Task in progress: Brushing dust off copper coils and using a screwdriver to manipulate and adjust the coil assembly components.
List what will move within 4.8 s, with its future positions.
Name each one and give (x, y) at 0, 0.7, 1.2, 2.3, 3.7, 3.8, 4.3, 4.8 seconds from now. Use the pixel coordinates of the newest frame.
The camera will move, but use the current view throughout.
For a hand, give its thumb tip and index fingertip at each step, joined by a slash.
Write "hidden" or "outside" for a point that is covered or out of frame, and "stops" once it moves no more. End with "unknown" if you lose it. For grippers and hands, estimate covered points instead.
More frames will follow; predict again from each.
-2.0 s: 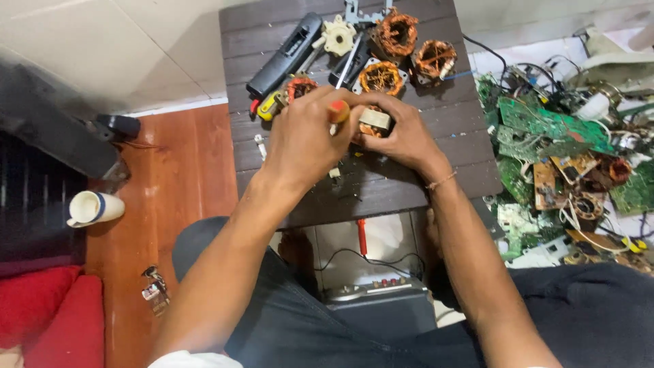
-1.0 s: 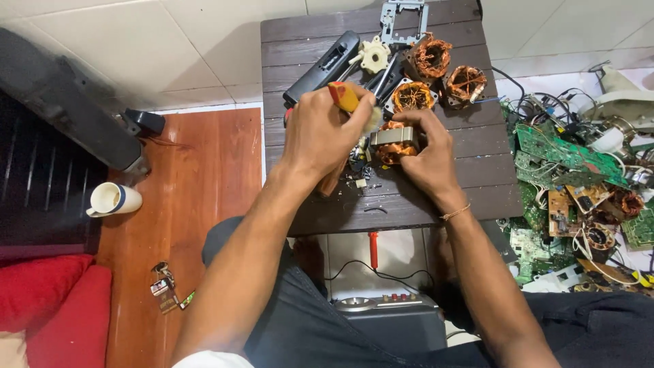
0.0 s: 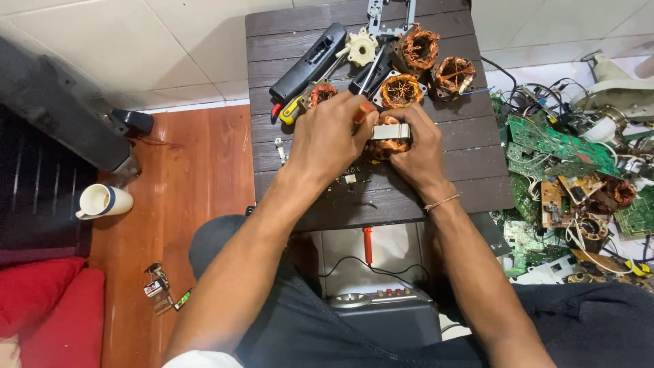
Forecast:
yellow brush with red tip: (362, 113) (354, 109) (358, 112) (322, 82) (351, 97) (362, 102) (351, 97) (359, 110)
left hand: (368, 116)/(369, 121) (370, 124)/(383, 111) (374, 125)/(388, 111) (349, 84)/(346, 83) (373, 112)/(375, 104) (386, 111)/(390, 101) (376, 103)/(384, 96) (374, 118)/(375, 115)
right hand: (375, 137)/(384, 118) (373, 135)/(394, 110) (375, 136)/(396, 107) (388, 156)/(381, 112) (390, 134)/(386, 106) stops

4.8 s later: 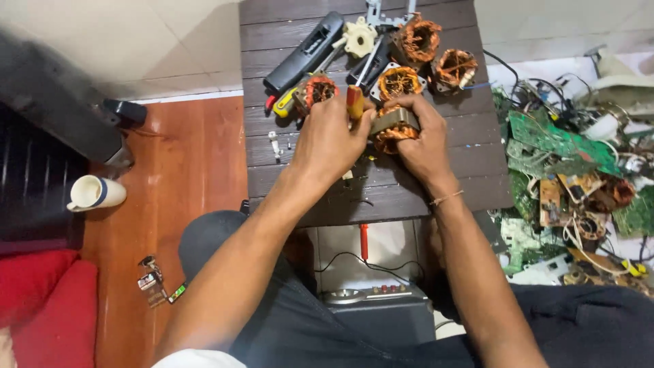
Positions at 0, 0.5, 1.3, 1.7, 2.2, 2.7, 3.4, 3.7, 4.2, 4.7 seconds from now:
yellow brush with red tip: (356, 106) (358, 106) (375, 125) (366, 117) (354, 104) (365, 107) (375, 117) (376, 117) (364, 110) (371, 119)
left hand: (371, 115)/(372, 112) (369, 112)/(373, 109) (383, 131)/(398, 122) (381, 122)/(391, 116) (375, 113)/(385, 103) (378, 119)/(389, 107) (394, 123)/(403, 110) (391, 123)/(402, 111) (386, 116)/(394, 107) (375, 129)/(378, 127)

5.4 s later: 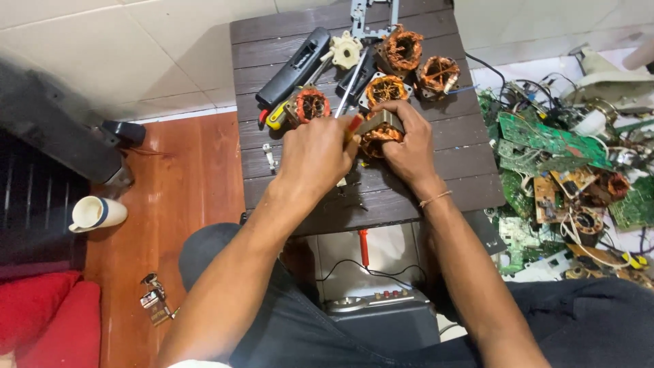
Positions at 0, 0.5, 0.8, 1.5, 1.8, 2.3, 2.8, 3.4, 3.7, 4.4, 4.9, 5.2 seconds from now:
yellow brush with red tip: (352, 129) (358, 129) (355, 116) (357, 126) (360, 127) (352, 124) (356, 131) (363, 136) (365, 138) (368, 142) stops
left hand: (351, 139)/(348, 140) (365, 145)/(359, 149) (358, 125)/(361, 129) (363, 132)/(366, 131) (368, 132)/(375, 124) (358, 135)/(354, 143) (364, 137)/(356, 146) (372, 143)/(361, 150) (373, 146)/(364, 149) (374, 148)/(367, 149) stops
right hand: (389, 140)/(372, 110) (390, 138)/(375, 111) (372, 125)/(374, 113) (372, 131)/(374, 112) (379, 133)/(374, 110) (394, 144)/(374, 110) (394, 142)/(375, 109) (389, 141)/(374, 110) stops

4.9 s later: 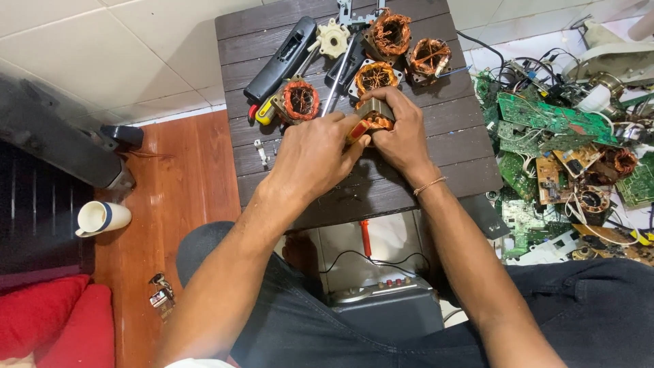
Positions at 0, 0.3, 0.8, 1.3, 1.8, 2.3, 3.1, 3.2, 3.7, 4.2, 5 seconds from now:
yellow brush with red tip: (357, 133) (358, 133) (359, 134) (363, 139) (361, 138) (362, 139) (364, 141) (364, 141) (366, 144) (365, 145) (371, 152)
left hand: (362, 137)/(355, 137) (362, 139)/(356, 137) (361, 142)/(355, 141) (363, 147)/(359, 146) (362, 146)/(357, 146) (363, 147)/(358, 144) (366, 150)/(362, 144) (366, 149)/(363, 145) (368, 150)/(366, 144) (367, 153)/(363, 145) (377, 154)/(368, 146)
right hand: (378, 131)/(361, 99) (378, 130)/(361, 99) (373, 128)/(362, 100) (365, 124)/(362, 101) (370, 125)/(361, 101) (371, 126)/(362, 101) (364, 124)/(361, 100) (362, 124)/(362, 101) (356, 126)/(363, 100) (364, 130)/(362, 100) (366, 121)/(365, 102)

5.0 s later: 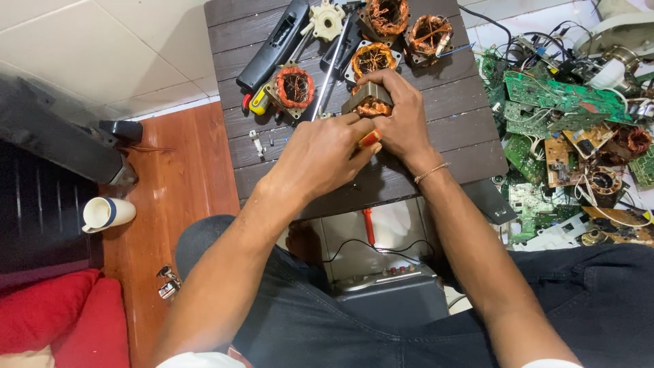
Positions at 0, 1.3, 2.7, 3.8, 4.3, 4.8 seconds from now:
yellow brush with red tip: (368, 140) (370, 142) (369, 142) (323, 102) (322, 95) (330, 96)
left hand: (374, 142)/(365, 134) (370, 149)/(378, 125) (370, 148)/(377, 125) (337, 108)/(339, 105) (342, 97)/(344, 87) (346, 101)/(350, 89)
right hand: (363, 108)/(361, 88) (370, 118)/(359, 84) (354, 117)/(360, 85) (378, 117)/(357, 85) (369, 110)/(357, 84) (370, 108)/(358, 82)

